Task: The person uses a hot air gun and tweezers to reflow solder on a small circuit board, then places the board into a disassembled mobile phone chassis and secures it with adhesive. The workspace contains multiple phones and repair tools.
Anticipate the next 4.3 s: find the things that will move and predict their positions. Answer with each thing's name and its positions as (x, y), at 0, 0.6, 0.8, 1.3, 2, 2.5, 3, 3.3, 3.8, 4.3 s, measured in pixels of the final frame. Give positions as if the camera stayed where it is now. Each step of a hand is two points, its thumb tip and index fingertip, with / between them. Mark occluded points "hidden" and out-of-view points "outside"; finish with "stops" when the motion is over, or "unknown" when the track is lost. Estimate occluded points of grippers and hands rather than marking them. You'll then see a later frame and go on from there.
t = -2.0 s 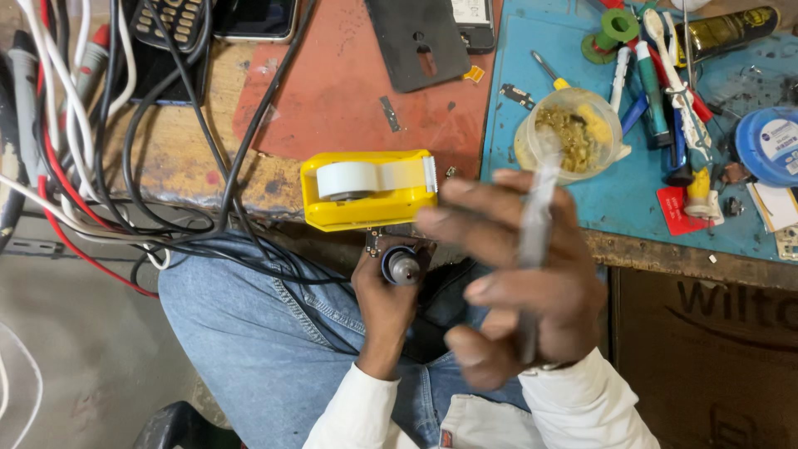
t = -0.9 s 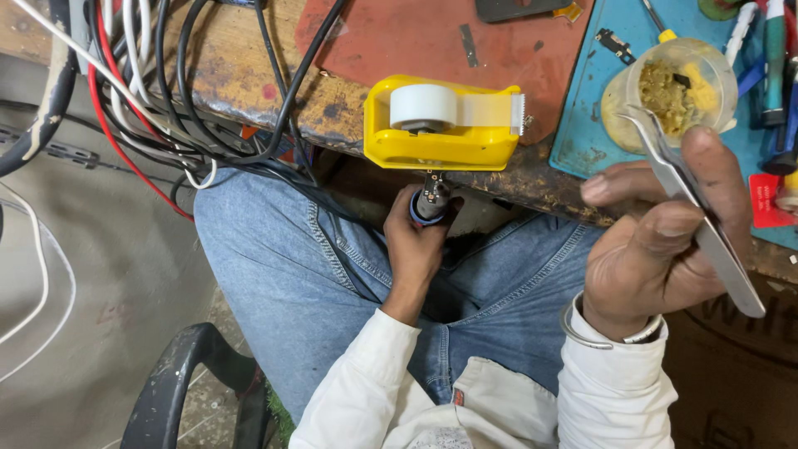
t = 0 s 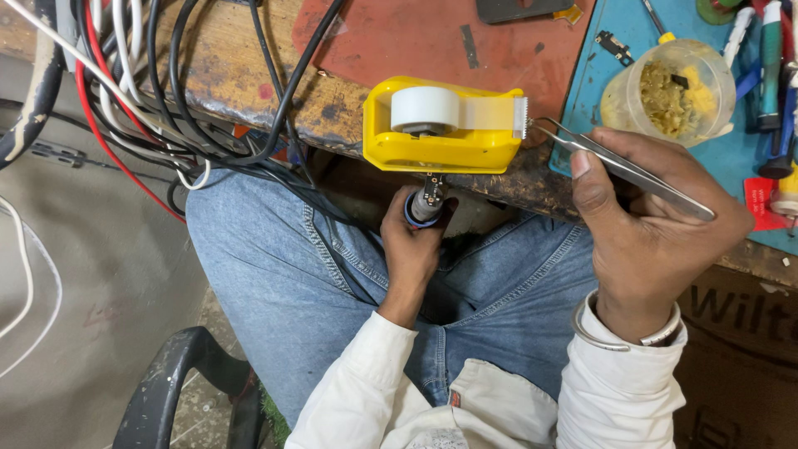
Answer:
curved metal tweezers: (630, 171) (623, 168) (622, 166) (620, 163) (615, 172) (619, 174) (608, 171) (609, 171) (605, 171) (611, 172)
right hand: (583, 156)/(609, 134) (574, 156)/(599, 130) (575, 152)/(600, 127) (573, 149)/(602, 128) (568, 153)/(596, 134) (572, 161)/(599, 141) (561, 156)/(590, 136) (558, 156)/(587, 135) (557, 153)/(586, 136) (564, 162)/(593, 147)

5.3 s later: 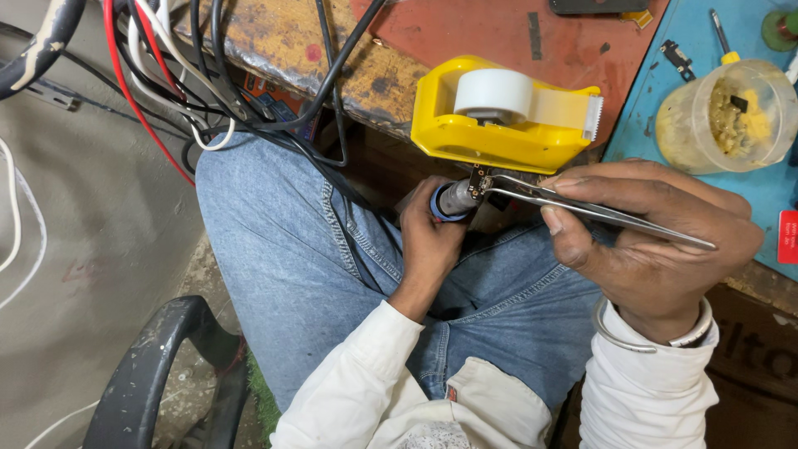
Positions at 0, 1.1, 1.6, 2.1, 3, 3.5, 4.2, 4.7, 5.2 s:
curved metal tweezers: (598, 213) (595, 214) (593, 212) (591, 213) (582, 210) (582, 207) (577, 210) stops
right hand: (546, 202)/(571, 174) (544, 213)/(566, 180) (543, 211)/(568, 178) (538, 212)/(565, 180) (531, 208)/(552, 178) (532, 209)/(552, 176) (525, 206)/(549, 176) (524, 205)/(547, 175) (522, 203)/(543, 172)

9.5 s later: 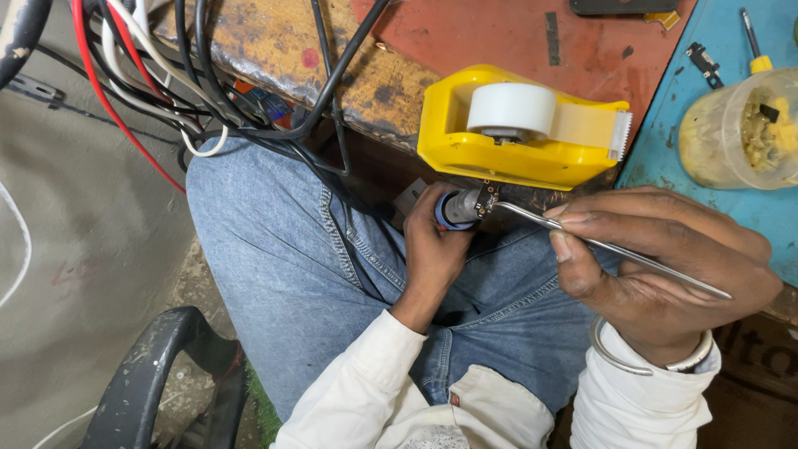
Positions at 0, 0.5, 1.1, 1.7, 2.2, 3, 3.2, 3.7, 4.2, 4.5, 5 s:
curved metal tweezers: (612, 248) (626, 241) (616, 238) (619, 243) (616, 244) (626, 239) (629, 240) (628, 240) (638, 241) (717, 245) (605, 260)
blue hot air gun: (458, 210) (459, 206) (460, 206) (460, 206) (459, 210) (378, 234) (386, 231) (382, 230) (384, 232) (376, 250) (375, 284)
left hand: (475, 215)/(464, 194) (475, 214)/(465, 192) (470, 213)/(463, 189) (475, 212)/(466, 190) (475, 217)/(464, 195) (480, 227)/(471, 212) (490, 227)/(479, 213) (491, 223)/(479, 217) (492, 225)/(479, 218) (480, 236)/(468, 227) (469, 257)/(454, 248)
right hand: (552, 233)/(575, 208) (566, 224)/(589, 202) (559, 217)/(582, 198) (561, 223)/(583, 201) (555, 228)/(580, 208) (565, 222)/(586, 200) (568, 226)/(589, 204) (569, 229)/(590, 204) (577, 228)/(599, 203) (662, 242)/(675, 223) (595, 252)/(592, 231)

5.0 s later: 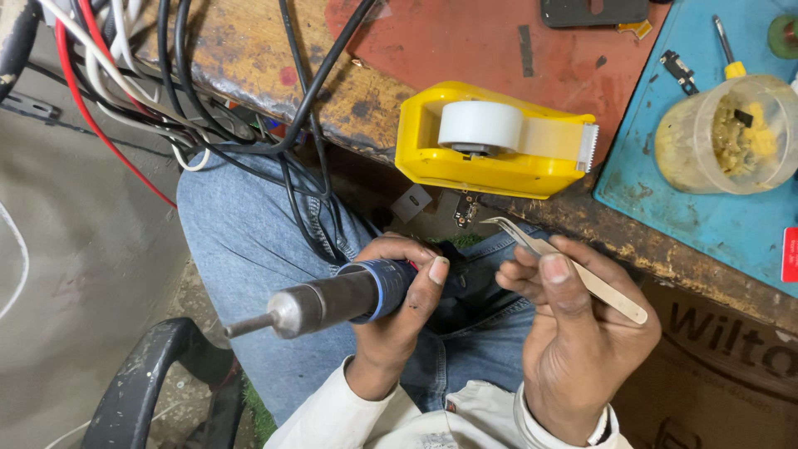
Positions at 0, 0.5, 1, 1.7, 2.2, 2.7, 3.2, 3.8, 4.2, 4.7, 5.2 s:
curved metal tweezers: (571, 269) (561, 265) (558, 267) (554, 266) (552, 267) (546, 263) (545, 263) (548, 264) (550, 264) (573, 283) (678, 348)
blue hot air gun: (349, 297) (420, 249) (432, 226) (436, 226) (435, 225) (432, 224) (431, 224) (432, 224) (433, 225) (423, 237) (314, 310)
left hand: (441, 268)/(427, 260) (455, 240)/(433, 233) (446, 231)/(432, 215) (453, 231)/(438, 214) (453, 226)/(437, 211) (453, 226)/(433, 211) (452, 225)/(436, 211) (454, 226)/(436, 211) (454, 226)/(437, 210) (450, 232)/(433, 219) (398, 298)/(319, 240)
right hand: (559, 261)/(559, 240) (543, 256)/(549, 232) (540, 258)/(543, 236) (535, 255)/(538, 239) (531, 256)/(540, 241) (526, 254)/(532, 236) (523, 252)/(530, 234) (528, 255)/(532, 237) (531, 253)/(536, 234) (567, 271)/(559, 260) (669, 343)/(671, 321)

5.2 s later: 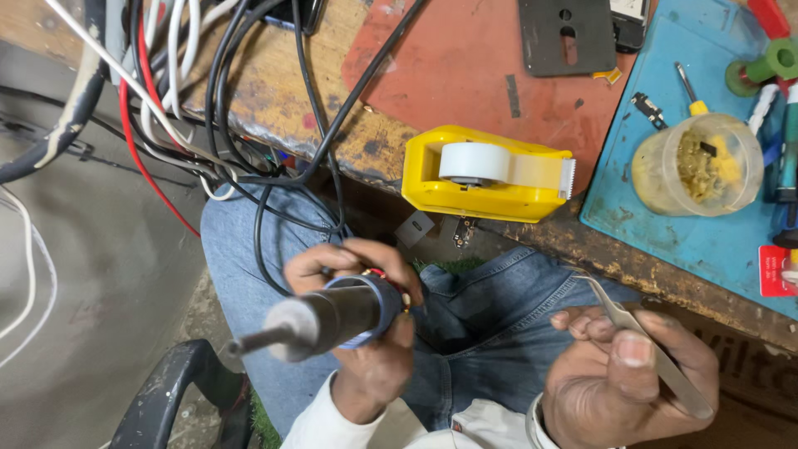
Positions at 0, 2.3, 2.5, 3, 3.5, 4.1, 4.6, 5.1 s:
curved metal tweezers: (645, 345) outside outside outside outside outside outside (562, 301)
blue hot air gun: (343, 314) outside outside outside outside outside outside hidden
black phone back cover: (566, 31) (566, 31) (566, 31) (566, 31) (566, 31) outside outside outside
left hand: (411, 303)/(344, 258) outside outside outside outside (636, 90)/(642, 51) (699, 112)/outside (433, 242)/(498, 123)
right hand: (635, 340)/(640, 324) outside outside outside outside outside outside (554, 291)/(553, 278)

